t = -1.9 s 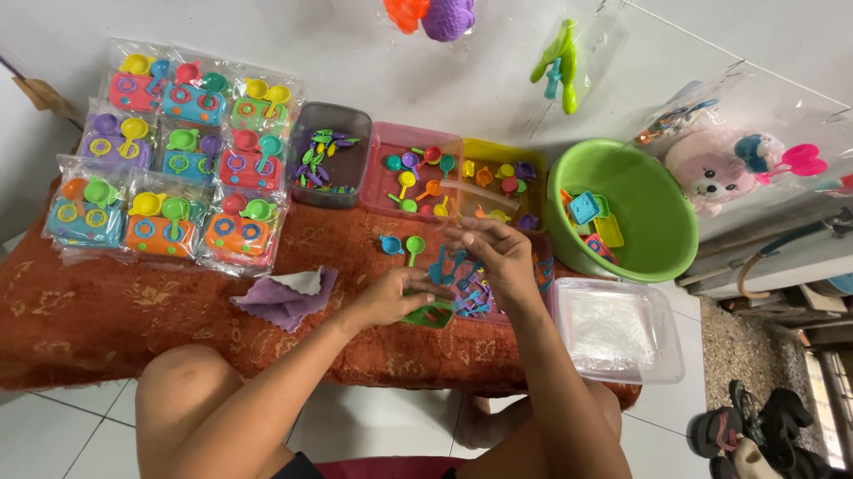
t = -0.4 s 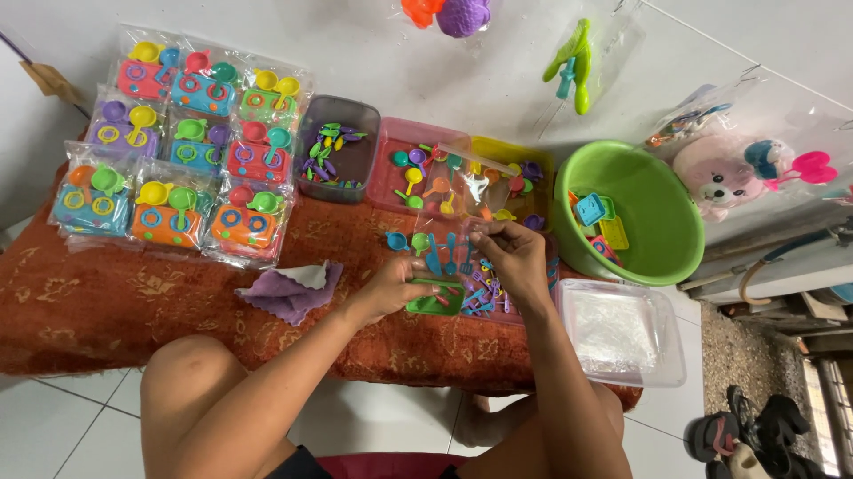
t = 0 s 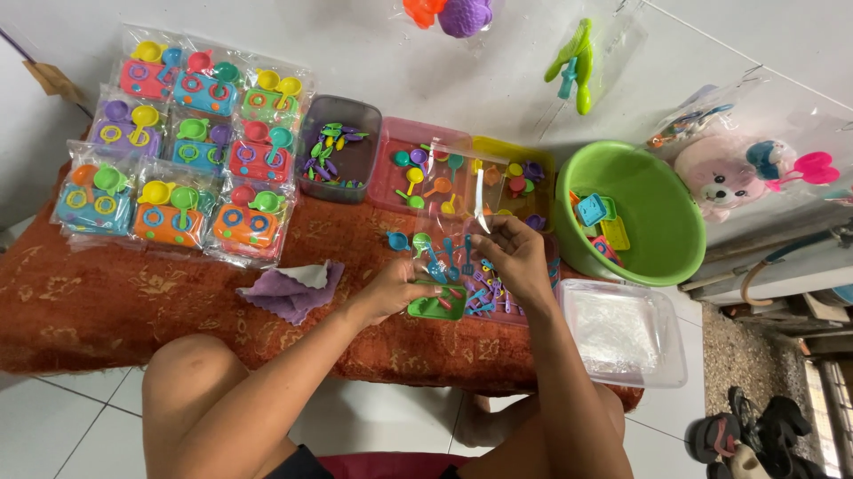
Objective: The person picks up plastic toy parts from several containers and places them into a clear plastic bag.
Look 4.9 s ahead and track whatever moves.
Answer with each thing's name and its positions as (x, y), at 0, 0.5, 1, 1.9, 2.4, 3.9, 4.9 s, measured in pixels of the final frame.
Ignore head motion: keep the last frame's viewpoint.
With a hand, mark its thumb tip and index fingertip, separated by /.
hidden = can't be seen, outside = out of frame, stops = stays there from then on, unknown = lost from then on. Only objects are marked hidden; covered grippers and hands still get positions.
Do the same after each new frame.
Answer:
clear plastic bag with green toy stove and blue utensils: (450, 243) (451, 249) (444, 240) (449, 234) (448, 241) (455, 244) (434, 213)
left hand: (446, 291)/(445, 283) (453, 302)/(454, 292) (452, 284)/(447, 282) (455, 289)/(452, 272) (456, 292)/(455, 270) (455, 286)/(453, 283) (433, 238)/(440, 249)
right hand: (470, 240)/(478, 227) (438, 259)/(450, 248) (464, 244)/(468, 237) (466, 242)/(474, 240) (465, 233)/(464, 232) (445, 245)/(449, 239) (416, 264)/(441, 251)

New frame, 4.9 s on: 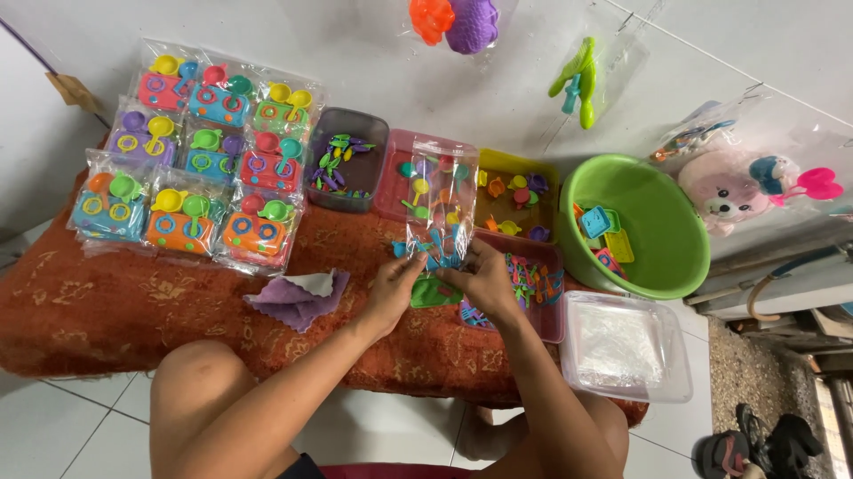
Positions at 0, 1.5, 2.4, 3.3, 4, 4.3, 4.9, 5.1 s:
clear plastic bag with green toy stove and blue utensils: (439, 224) (426, 218) (438, 235) (459, 236) (457, 239) (458, 246) (461, 234) (463, 244)
left hand: (437, 248)/(445, 259) (445, 273)/(438, 249) (437, 284)/(441, 258) (427, 253)/(434, 249) (427, 253)/(434, 250) (444, 288)/(447, 258) (432, 257)/(440, 249) (431, 256)/(439, 247)
right hand: (421, 273)/(446, 261) (447, 267)/(455, 240) (463, 250)/(469, 241) (467, 250)/(474, 238) (461, 252)/(470, 238) (457, 259)/(467, 240) (465, 250)/(469, 237) (475, 243)/(477, 232)

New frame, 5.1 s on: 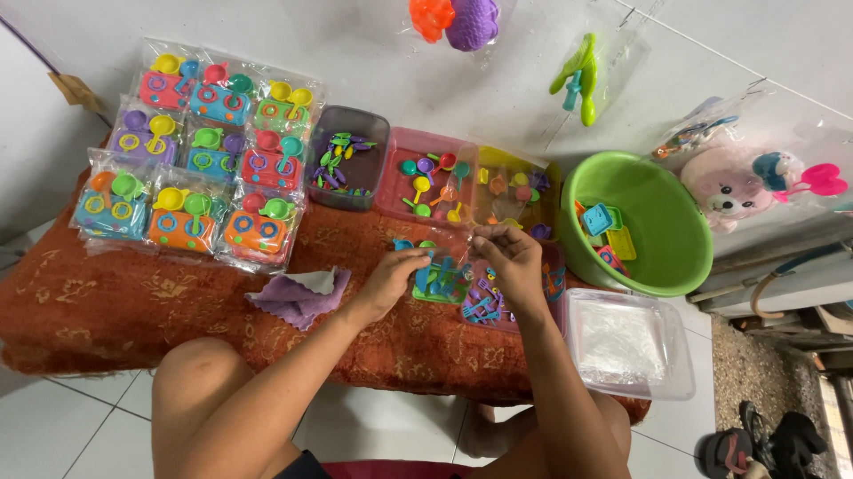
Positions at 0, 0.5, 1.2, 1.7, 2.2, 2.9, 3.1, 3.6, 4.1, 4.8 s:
clear plastic bag with green toy stove and blue utensils: (464, 242) (466, 237) (459, 237) (415, 270) (371, 217) (383, 250) (403, 264) (422, 300) (420, 308) (428, 303)
small blue toy pot: (401, 245) (401, 245) (401, 245) (401, 247) (401, 248) (442, 229) (483, 216) (491, 232) (446, 244) (463, 250)
left hand: (431, 254)/(440, 245) (444, 265)/(448, 248) (434, 264)/(439, 261) (448, 279)/(425, 226) (373, 215)/(381, 219) (397, 227)/(407, 224) (420, 250)/(429, 250) (446, 279)/(452, 276) (445, 283)/(458, 282) (451, 277)/(461, 269)
right hand: (475, 241)/(477, 230) (482, 234)/(482, 230) (468, 242)/(468, 238) (409, 274)/(409, 264) (409, 261)/(409, 251) (434, 240)/(441, 233) (474, 232)/(487, 223) (491, 240)/(497, 238) (431, 265)/(446, 241) (450, 264)/(457, 260)

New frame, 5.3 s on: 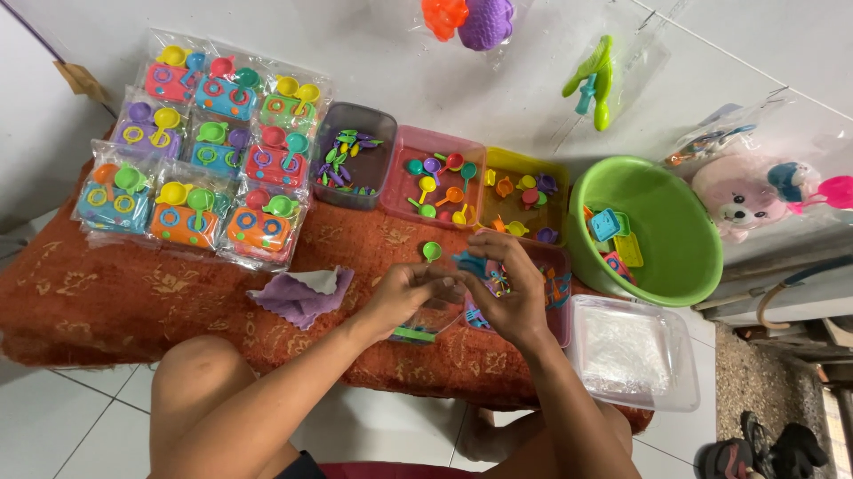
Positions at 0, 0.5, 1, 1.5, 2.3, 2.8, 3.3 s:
clear plastic bag with green toy stove and blue utensils: (431, 306) (435, 302) (434, 294) (431, 290) (459, 258) (463, 258) (430, 195)
small blue toy pot: (469, 265) (460, 278) (454, 271) (450, 275) (471, 259) (461, 286) (423, 224)
left hand: (457, 284)/(463, 276) (461, 289)/(468, 267) (459, 267)/(466, 251) (446, 274)/(449, 258) (446, 303)/(449, 267) (446, 297)/(450, 280) (406, 242)/(403, 216)
right hand: (458, 268)/(468, 250) (462, 266)/(462, 262) (461, 265)/(478, 227) (459, 261)/(467, 244) (485, 252)/(491, 249) (485, 250)/(493, 233) (441, 263)/(445, 248)

